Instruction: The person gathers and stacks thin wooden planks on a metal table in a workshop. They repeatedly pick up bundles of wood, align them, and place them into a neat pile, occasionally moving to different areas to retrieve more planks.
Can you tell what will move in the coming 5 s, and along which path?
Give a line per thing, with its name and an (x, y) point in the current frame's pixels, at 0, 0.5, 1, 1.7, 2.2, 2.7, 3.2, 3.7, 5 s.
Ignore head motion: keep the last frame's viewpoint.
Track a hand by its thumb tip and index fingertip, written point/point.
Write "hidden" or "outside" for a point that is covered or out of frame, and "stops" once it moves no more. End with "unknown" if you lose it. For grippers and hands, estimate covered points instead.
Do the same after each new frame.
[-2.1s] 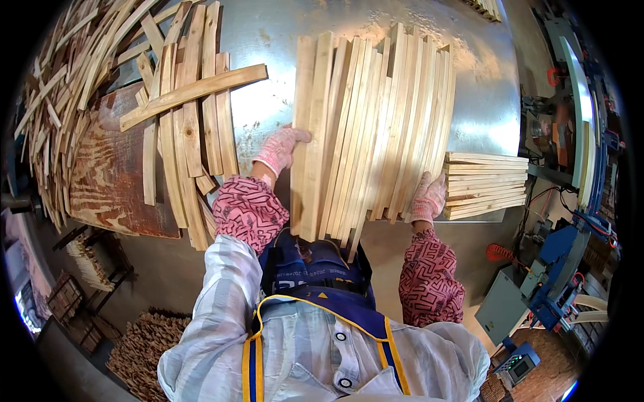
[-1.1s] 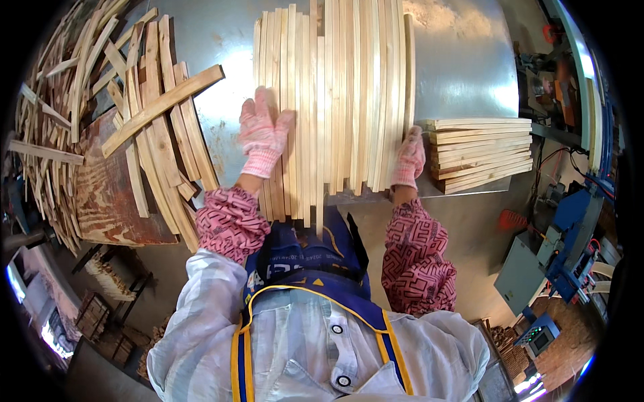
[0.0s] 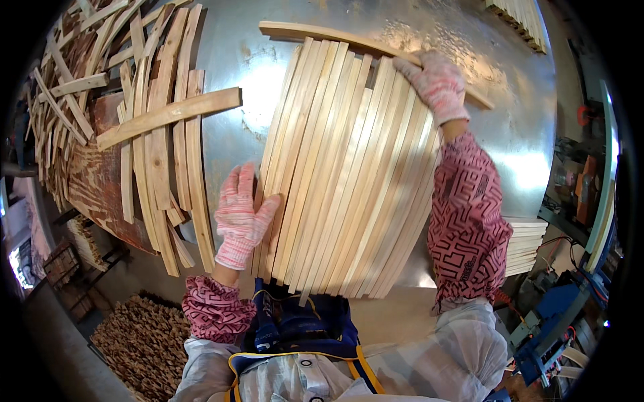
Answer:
stack of aligned wooden planks: (347, 166) (335, 224) (344, 227) (373, 235) (342, 260) (339, 250) stops
thin wooden plank: (377, 47) (445, 90) hidden hidden hidden hidden hidden hidden hidden
bundle of rough wooden planks: (166, 141) (166, 141) (166, 141) (166, 141) (173, 148) (197, 139) (202, 137) (247, 174) (237, 221)
left hand: (276, 200)/(247, 164) (274, 244)/(251, 202) (280, 235)/(258, 194) (320, 257)/(297, 213) (193, 221)/(186, 199) (141, 151)/(133, 120) (175, 172)/(159, 140) (214, 205)/(195, 173) (219, 285)/(215, 231)
right hand: (396, 63)/(417, 63) (455, 119)/(465, 116) (410, 250)/(412, 244) (410, 289)/(421, 282) (320, 285)/(334, 268) (235, 241)/(247, 231) (199, 161)/(227, 156) (263, 225)/(277, 208) (251, 269)/(266, 257)

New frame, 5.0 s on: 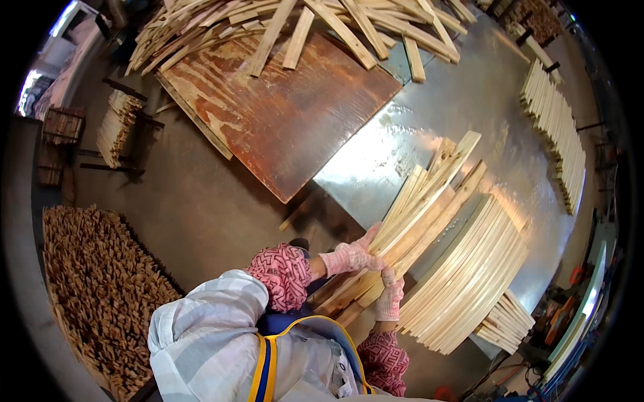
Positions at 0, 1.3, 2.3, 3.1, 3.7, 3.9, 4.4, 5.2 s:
bundle of rough wooden planks: (408, 226) (81, 218) (53, 209) (44, 237) stops
left hand: (387, 266)/(381, 223) (106, 238)/(108, 220) (54, 206)/(57, 216) (34, 236)/(40, 247) (51, 219)/(46, 223) (56, 234)/(49, 240) (49, 243)/(47, 250) (47, 290)/(44, 297)
right hand: (390, 267)/(393, 265) (105, 231)/(115, 217) (64, 193)/(63, 197) (33, 213)/(33, 214) (43, 216)/(38, 216) (44, 216)/(41, 217) (61, 207)/(58, 209) (65, 217)/(66, 219)

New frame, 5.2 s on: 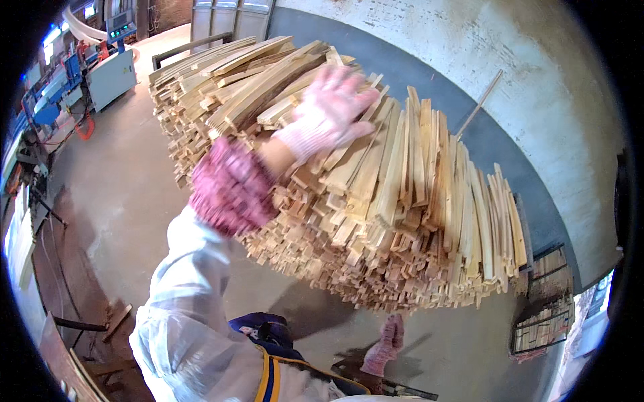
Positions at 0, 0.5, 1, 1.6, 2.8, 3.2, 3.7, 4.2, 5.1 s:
left hand: (369, 122)/(372, 91) (318, 147)/(319, 110) (300, 176)/(290, 135) (293, 261)/(313, 242) outside outside outside outside (94, 374)/(98, 377)
right hand: (390, 325)/(397, 316) (368, 341)/(373, 334) (339, 344)/(342, 339) (278, 277)/(286, 271) outside outside outside unknown

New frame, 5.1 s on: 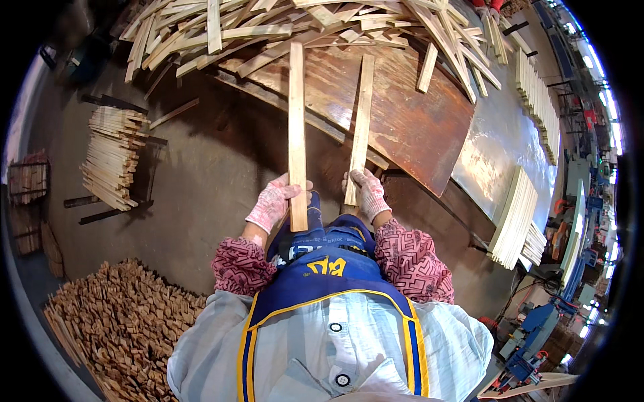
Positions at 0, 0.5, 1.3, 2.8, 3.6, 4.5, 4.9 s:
thin wooden plank: (297, 136) (274, 177) hidden hidden hidden hidden hidden
thin wooden plank: (361, 129) (353, 129) (353, 141) (338, 92) stops
thin wooden plank: hidden hidden hidden (378, 5) (418, 85) (407, 75) (407, 75)
thin wooden plank: hidden hidden hidden hidden hidden (452, 42) (430, 41)
left hand: (300, 187)/(303, 176) (294, 210)/(293, 206) (166, 297)/(157, 293) (347, 110)/(336, 90) (383, 116)/(380, 118) (422, 113)/(415, 108) (393, 119)/(387, 112)
right hand: (354, 175)/(350, 173) (371, 160)/(350, 170) (337, 189)/(334, 178) (434, 32)/(429, 20) (394, 125)/(388, 119) (438, 96)/(432, 94) (427, 51)/(438, 38)

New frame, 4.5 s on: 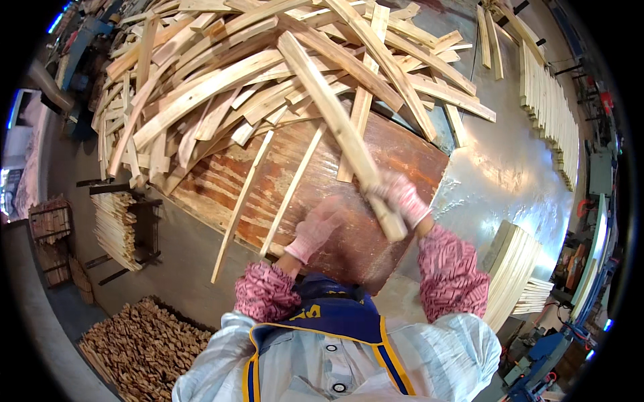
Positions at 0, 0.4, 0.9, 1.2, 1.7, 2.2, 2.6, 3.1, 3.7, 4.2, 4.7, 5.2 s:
thin wooden plank: (342, 131) (304, 142) (290, 211) (296, 207) (322, 174) (322, 174) (322, 174) (322, 174) hidden hidden hidden hidden
thin wooden plank: (344, 60) (331, 59) (346, 163) (312, 188) (313, 180) (313, 180) (313, 180) hidden hidden hidden hidden hidden
thin wooden plank: (363, 95) (363, 95) (363, 95) (363, 95) (363, 95) (375, 87) (345, 172) (313, 191) hidden hidden hidden hidden
thin wooden plank: (387, 60) (387, 60) (387, 60) (387, 60) (370, 43) (366, 44) (385, 165) (321, 179) hidden hidden hidden hidden
thin wooden plank: hidden hidden hidden (444, 98) (444, 98) (444, 98) (444, 98) (444, 98) (371, 192) (323, 215) (323, 215) hidden
thin wooden plank: (206, 88) (206, 88) (206, 88) (206, 88) (206, 88) (206, 88) (206, 88) (206, 88) (206, 88) (228, 104) (220, 144) (290, 199)
thin wooden plank: hidden hidden hidden hidden hidden hidden hidden hidden hidden (241, 87) (286, 94) (332, 202)
left hand: (340, 217)/(336, 205) (309, 224)/(304, 212) (269, 259)/(261, 237) (287, 251)/(272, 228) (333, 218)/(329, 193) (357, 180)/(351, 152) (314, 246)/(313, 227) (302, 246)/(292, 222) (235, 144)/(228, 122) (192, 141)/(192, 119) (213, 189)/(213, 169) (274, 234)/(269, 222)
right hand: (370, 183)/(368, 174) (361, 107)/(379, 77) (341, 235)/(343, 227) (296, 257)/(296, 243) (409, 111)/(423, 94) (386, 132)/(400, 111) (359, 214)/(355, 213) (364, 160)/(366, 158) (343, 222)/(355, 214) (301, 97)/(300, 68) (344, 141)/(347, 114) (316, 245)/(331, 227)

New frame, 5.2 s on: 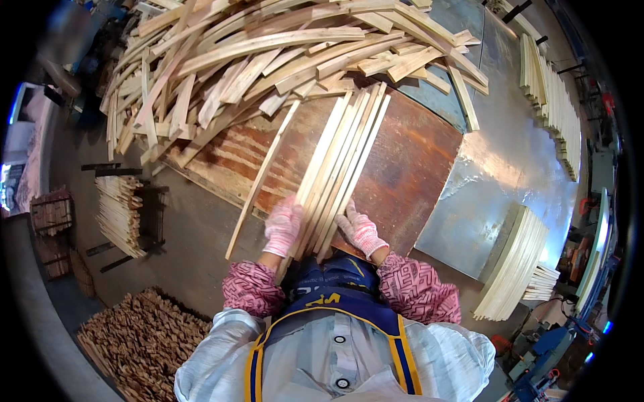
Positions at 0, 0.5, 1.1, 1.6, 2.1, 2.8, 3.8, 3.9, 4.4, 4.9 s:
thin wooden plank: (267, 43) (281, 43) (305, 133) (302, 175) (304, 170) hidden hidden hidden hidden hidden
thin wooden plank: (428, 55) (429, 59) (400, 173) (363, 161) (363, 161) hidden hidden hidden hidden hidden
thin wooden plank: hidden hidden (440, 60) (440, 60) (439, 131) (373, 160) hidden hidden hidden hidden
thin wooden plank: hidden hidden hidden hidden (266, 29) (283, 150) hidden hidden hidden hidden
pair of thin wooden planks: hidden hidden hidden hidden hidden hidden (377, 120) (377, 141) (402, 174) (373, 170)
left hand: (296, 207)/(290, 195) (226, 66)/(226, 53) (270, 166)/(261, 158) (289, 214)/(280, 202) (272, 44)/(274, 20) (282, 195)/(271, 183) (355, 167)/(356, 154) (375, 172)/(381, 164) (378, 199)/(368, 169) (214, 111)/(208, 81)
right hand: (338, 219)/(353, 203) (405, 80)/(398, 86) (366, 240)/(379, 225) (406, 118)/(415, 105) (431, 143)/(429, 137) (368, 167)/(376, 159) (400, 171)/(391, 167) (388, 185)/(380, 185) (363, 233)/(387, 210) (360, 207)/(373, 199)

